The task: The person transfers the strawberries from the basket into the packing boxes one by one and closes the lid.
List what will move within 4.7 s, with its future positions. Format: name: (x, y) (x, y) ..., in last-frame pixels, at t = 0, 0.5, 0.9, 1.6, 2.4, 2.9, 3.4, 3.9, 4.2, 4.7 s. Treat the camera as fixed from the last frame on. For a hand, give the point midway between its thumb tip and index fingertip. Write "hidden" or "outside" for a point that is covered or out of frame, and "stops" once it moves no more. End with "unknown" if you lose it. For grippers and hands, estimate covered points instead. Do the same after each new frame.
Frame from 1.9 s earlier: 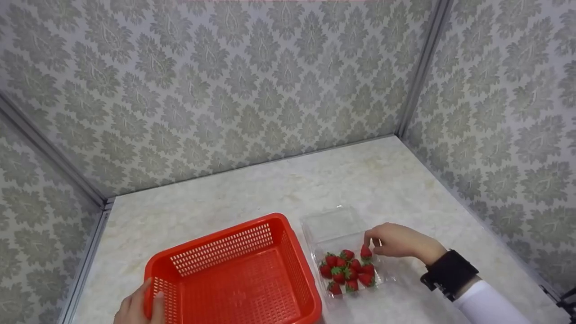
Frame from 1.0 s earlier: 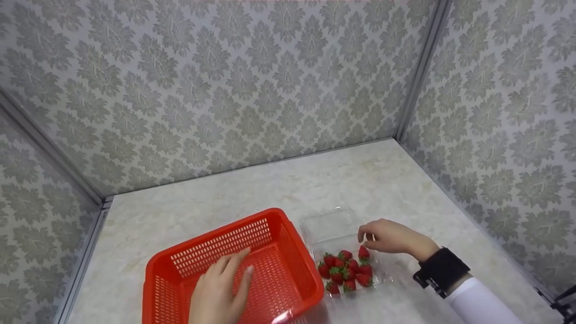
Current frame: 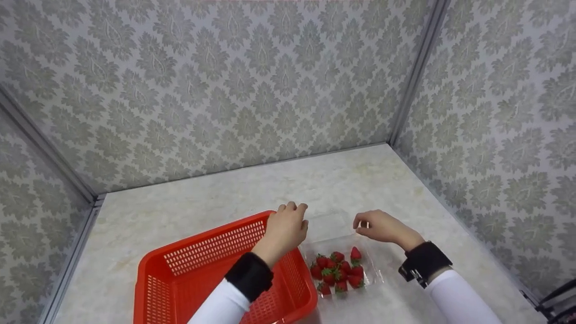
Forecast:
clear plastic clamshell box: (333, 257) (333, 257) (336, 254) (336, 254) (347, 249) (350, 252) (350, 257) (350, 263) (353, 265) (355, 269)
left hand: (302, 213) (309, 208) (308, 209) (302, 216) (317, 195) (321, 193) (325, 205) (328, 218) (327, 221) (325, 241)
right hand: (349, 228) (349, 221) (345, 221) (345, 216) (367, 215) (372, 206) (378, 211) (383, 226) (386, 231) (383, 249)

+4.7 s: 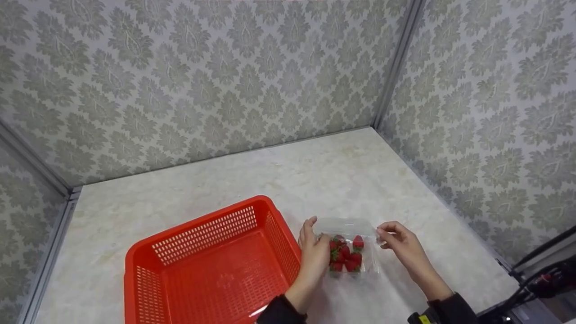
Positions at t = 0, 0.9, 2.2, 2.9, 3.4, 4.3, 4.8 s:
red plastic basket: (212, 266) (206, 269) (179, 261) stops
left hand: (317, 223) (315, 247) (303, 237) (304, 236) (304, 236) (302, 237) (304, 266)
right hand: (372, 227) (370, 241) (371, 251) (369, 253) (369, 254) (367, 240) (365, 240)

